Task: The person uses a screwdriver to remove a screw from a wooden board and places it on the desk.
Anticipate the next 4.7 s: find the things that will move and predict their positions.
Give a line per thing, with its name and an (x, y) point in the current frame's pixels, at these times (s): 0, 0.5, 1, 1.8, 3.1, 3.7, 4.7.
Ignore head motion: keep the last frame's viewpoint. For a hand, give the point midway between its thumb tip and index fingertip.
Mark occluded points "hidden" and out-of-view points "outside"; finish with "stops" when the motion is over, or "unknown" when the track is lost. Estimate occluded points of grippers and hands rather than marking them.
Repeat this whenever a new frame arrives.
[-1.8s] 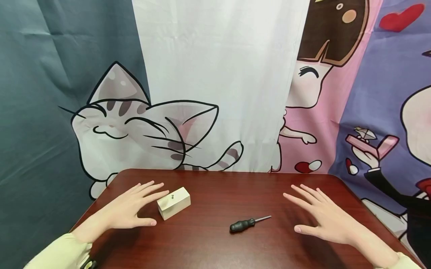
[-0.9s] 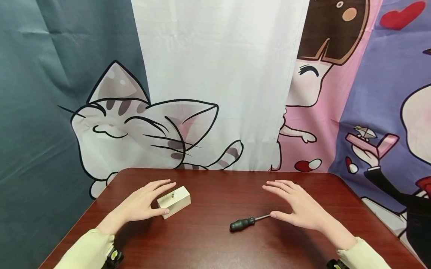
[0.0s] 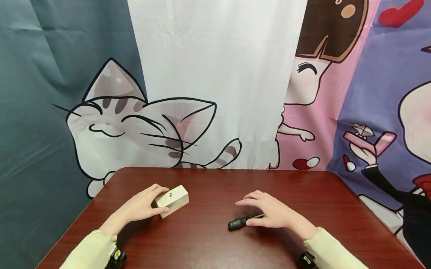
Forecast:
small wooden block: (172, 201) (173, 201) (173, 201) (180, 203) (200, 207) (212, 212) (221, 215)
black-handled screwdriver: (246, 220) (247, 220) (247, 220) (249, 213) (242, 206) (244, 204) (239, 190)
small metal screw: (170, 194) (171, 195) (171, 195) (179, 197) (199, 201) (210, 205) (220, 209)
left hand: (168, 202) (165, 204) (165, 204) (172, 205) (193, 208) (203, 212) (214, 214)
right hand: (241, 215) (234, 225) (235, 228) (237, 218) (233, 203) (236, 199) (235, 180)

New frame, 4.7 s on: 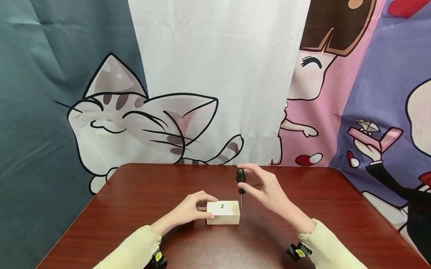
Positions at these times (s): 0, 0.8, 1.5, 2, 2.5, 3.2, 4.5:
small wooden block: (223, 212) (231, 213) (231, 216) stops
small metal screw: (222, 206) (230, 206) stops

